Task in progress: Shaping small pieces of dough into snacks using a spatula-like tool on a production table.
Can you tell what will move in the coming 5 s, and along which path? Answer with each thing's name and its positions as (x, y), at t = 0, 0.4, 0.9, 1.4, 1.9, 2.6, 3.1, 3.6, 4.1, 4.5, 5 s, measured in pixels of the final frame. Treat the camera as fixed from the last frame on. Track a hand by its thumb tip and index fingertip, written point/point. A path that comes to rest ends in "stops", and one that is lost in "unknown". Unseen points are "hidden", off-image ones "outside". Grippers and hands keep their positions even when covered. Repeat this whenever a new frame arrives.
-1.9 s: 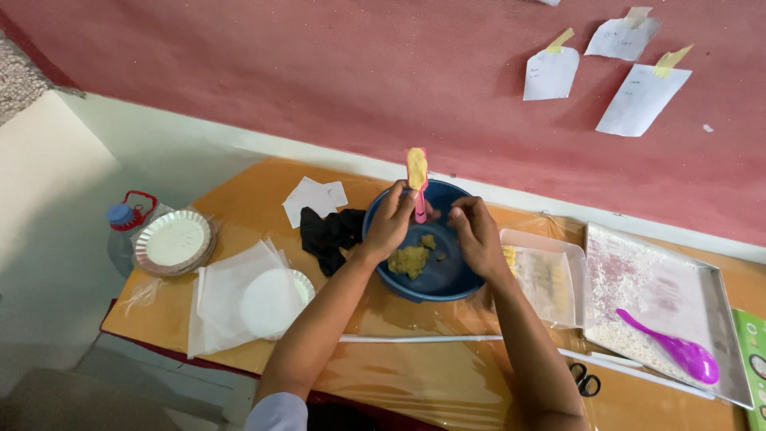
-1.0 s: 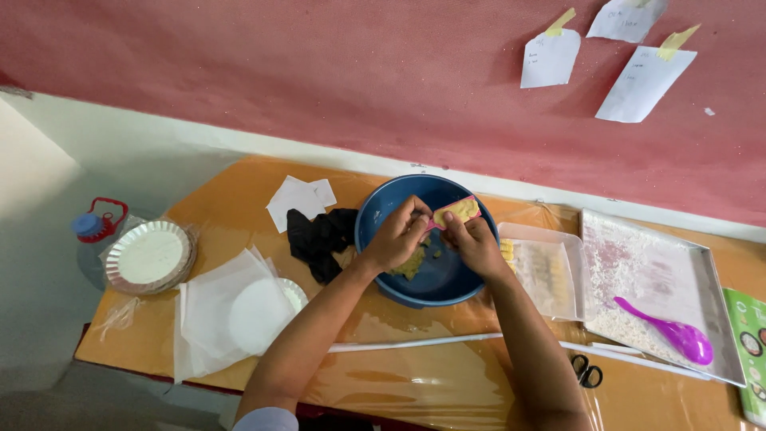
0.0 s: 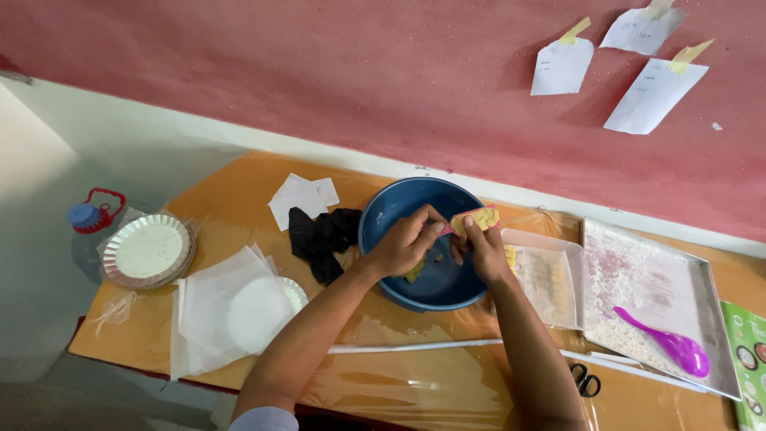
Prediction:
right hand: (465, 215)/(464, 242) (448, 221)/(455, 252) (469, 218)/(457, 224) (470, 208)/(464, 223) (463, 211)/(463, 224) (475, 209)/(468, 221) (481, 206)/(470, 217) (489, 205)/(477, 216) (499, 203)/(483, 224) (503, 205)/(479, 216) (513, 198)/(491, 207)

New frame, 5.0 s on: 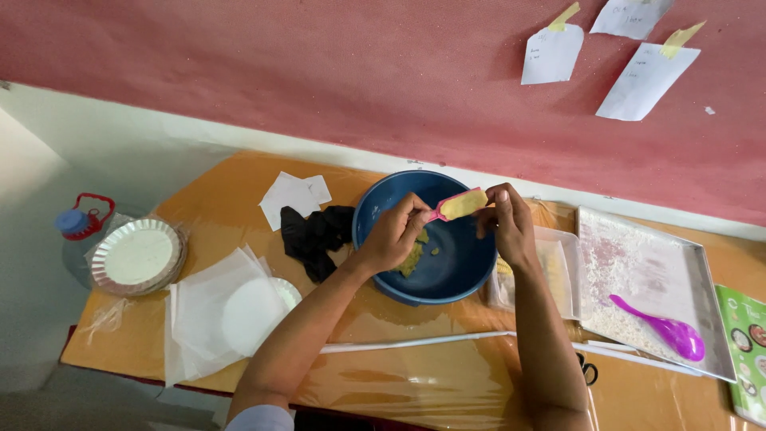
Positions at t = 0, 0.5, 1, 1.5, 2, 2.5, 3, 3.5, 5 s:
pink ridged plastic paddle: (450, 208) (450, 220) (450, 219) (431, 183) (427, 182) (428, 183) (431, 188) (465, 225) (462, 221)
piece of yellow dough: (463, 204) (462, 217) (465, 218) (441, 175) (437, 175) (438, 176) (441, 180) (479, 220) (472, 213)
left hand: (424, 209)/(430, 218) (423, 216)/(426, 229) (420, 214)/(429, 231) (406, 190)/(414, 200) (403, 191)/(410, 203) (402, 191)/(410, 204) (404, 193)/(412, 205) (439, 228)/(438, 236) (437, 229)/(436, 235)
right hand: (505, 190)/(484, 199) (492, 201)/(480, 226) (498, 203)/(486, 226) (437, 234)/(456, 234) (427, 233)/(433, 235) (432, 245)/(420, 234) (445, 219)/(453, 188) (470, 215)/(459, 236) (447, 221)/(448, 237)

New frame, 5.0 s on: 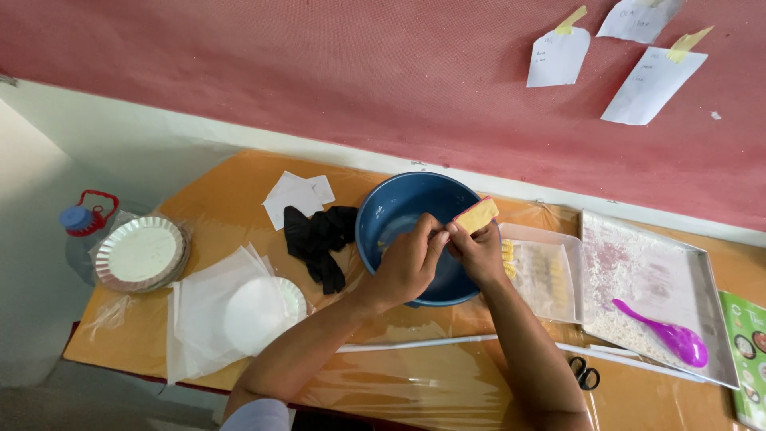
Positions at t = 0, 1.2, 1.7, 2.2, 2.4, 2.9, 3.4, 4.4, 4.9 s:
right hand: (451, 223)/(452, 239) (446, 225)/(517, 183) (451, 222)/(518, 184) (458, 221)/(526, 178) (449, 233)/(524, 174) (458, 231)/(525, 172) (461, 221)/(511, 174) (485, 212)/(507, 179) (471, 217)/(516, 176)

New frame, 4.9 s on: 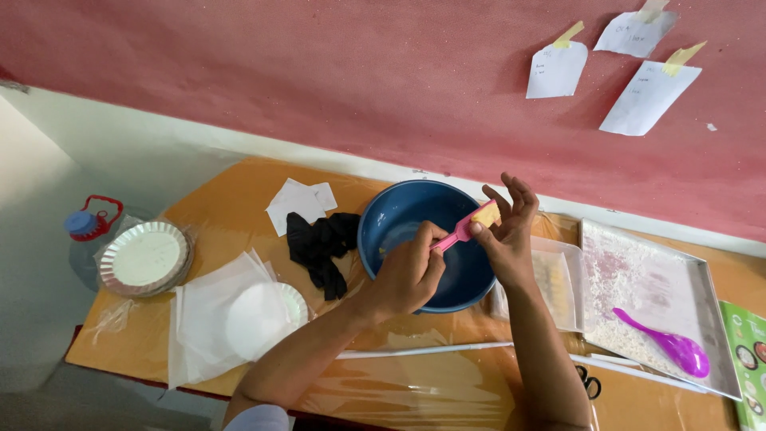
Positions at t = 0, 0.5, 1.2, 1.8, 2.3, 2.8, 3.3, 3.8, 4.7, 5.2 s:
pink ridged plastic paddle: (470, 225) (468, 223) (470, 225) (466, 220) (466, 219) (461, 209) (461, 211) (461, 210) (462, 211) (439, 177)
piece of yellow dough: (486, 217) (486, 215) (491, 215) (490, 205) (492, 204) (580, 188) (519, 288) (513, 283) hidden hidden
left hand: (435, 249)/(446, 245) (433, 246)/(442, 243) (436, 249)/(445, 246) (433, 244)/(442, 240) (430, 244)/(439, 241) (423, 237)/(435, 233) (420, 239)/(434, 236) (419, 236)/(432, 234) (422, 238)/(435, 236) (423, 219)/(429, 205)
right hand: (472, 223)/(516, 183) (487, 224)/(524, 182) (494, 212)/(512, 212) (486, 209)/(499, 208) (483, 212)/(495, 205) (580, 198)/(575, 197) (518, 294)/(519, 285) (513, 293)/(517, 285) (515, 293)/(515, 287) (454, 258)/(445, 245)

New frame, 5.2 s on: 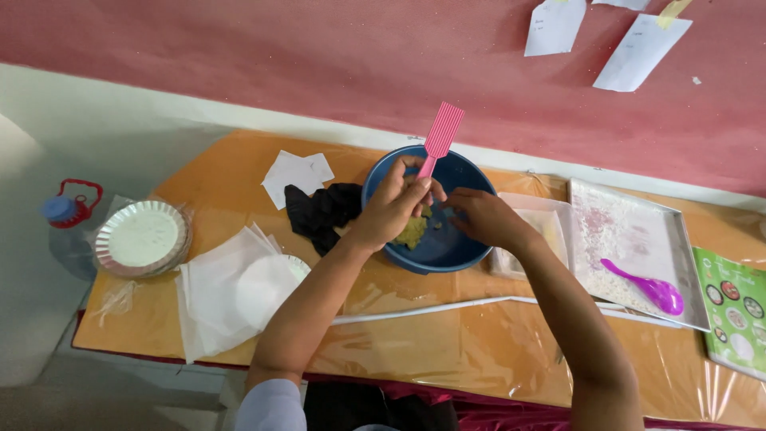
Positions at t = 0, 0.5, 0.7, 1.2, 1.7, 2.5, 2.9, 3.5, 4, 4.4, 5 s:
pink ridged plastic paddle: (440, 139) (430, 147) (428, 150) (419, 150) (423, 158) (418, 165) (418, 166) (414, 164) (414, 161) (421, 163) (426, 175)
piece of yellow dough: hidden hidden hidden (428, 187) (437, 192) (438, 193) (440, 197) (443, 199) (461, 179) (457, 180) (442, 192)
left hand: (426, 181)/(430, 168) (423, 179)/(430, 170) (423, 182)/(429, 173) (411, 183)/(418, 182) (440, 199)/(420, 191) (440, 198)/(409, 198) (437, 196)/(409, 200) (435, 199)/(403, 195) (435, 188)/(407, 196) (431, 194)/(404, 195) (441, 197)/(434, 190)
right hand: (453, 220)/(444, 209) (431, 219)/(427, 215) (430, 220)/(426, 208) (425, 195)/(426, 185) (437, 202)/(437, 187) (440, 199)/(442, 187) (439, 205)/(442, 194) (442, 203)/(449, 197) (472, 175)/(471, 174) (469, 176)/(471, 170) (451, 192)/(453, 186)

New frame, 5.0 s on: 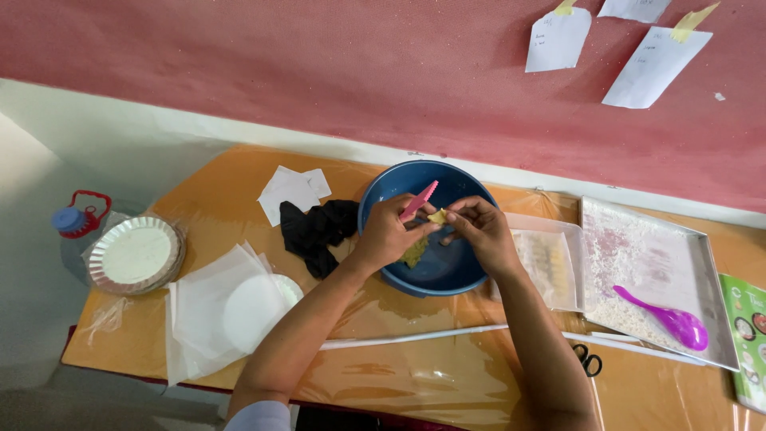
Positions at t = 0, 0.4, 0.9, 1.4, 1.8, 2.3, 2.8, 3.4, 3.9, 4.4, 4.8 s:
pink ridged plastic paddle: (420, 200) (417, 199) (415, 187) (439, 198) (450, 207) (459, 217) (458, 217) (458, 218) (457, 220) (461, 229) (459, 234)
piece of yellow dough: (438, 217) (435, 221) (446, 220) (484, 203) (459, 212) (463, 214) (463, 213) (464, 216) (457, 221) (463, 229) (466, 228)
left hand: (435, 223)/(428, 216) (437, 225)/(423, 220) (429, 212)/(413, 220) (432, 221)/(428, 216) (440, 231)/(435, 232) (444, 234)/(442, 243) (444, 238)/(442, 252) (445, 239)/(437, 257) (450, 225)/(439, 258) (451, 225)/(442, 265) (442, 228)/(433, 274)
right hand: (448, 216)/(451, 209) (442, 228)/(441, 217) (442, 232)/(447, 215) (478, 206)/(483, 198) (456, 214)/(463, 202) (462, 217)/(461, 197) (465, 214)/(464, 202) (463, 218)/(463, 203) (455, 225)/(457, 210) (450, 230)/(441, 228) (456, 227)/(446, 252)

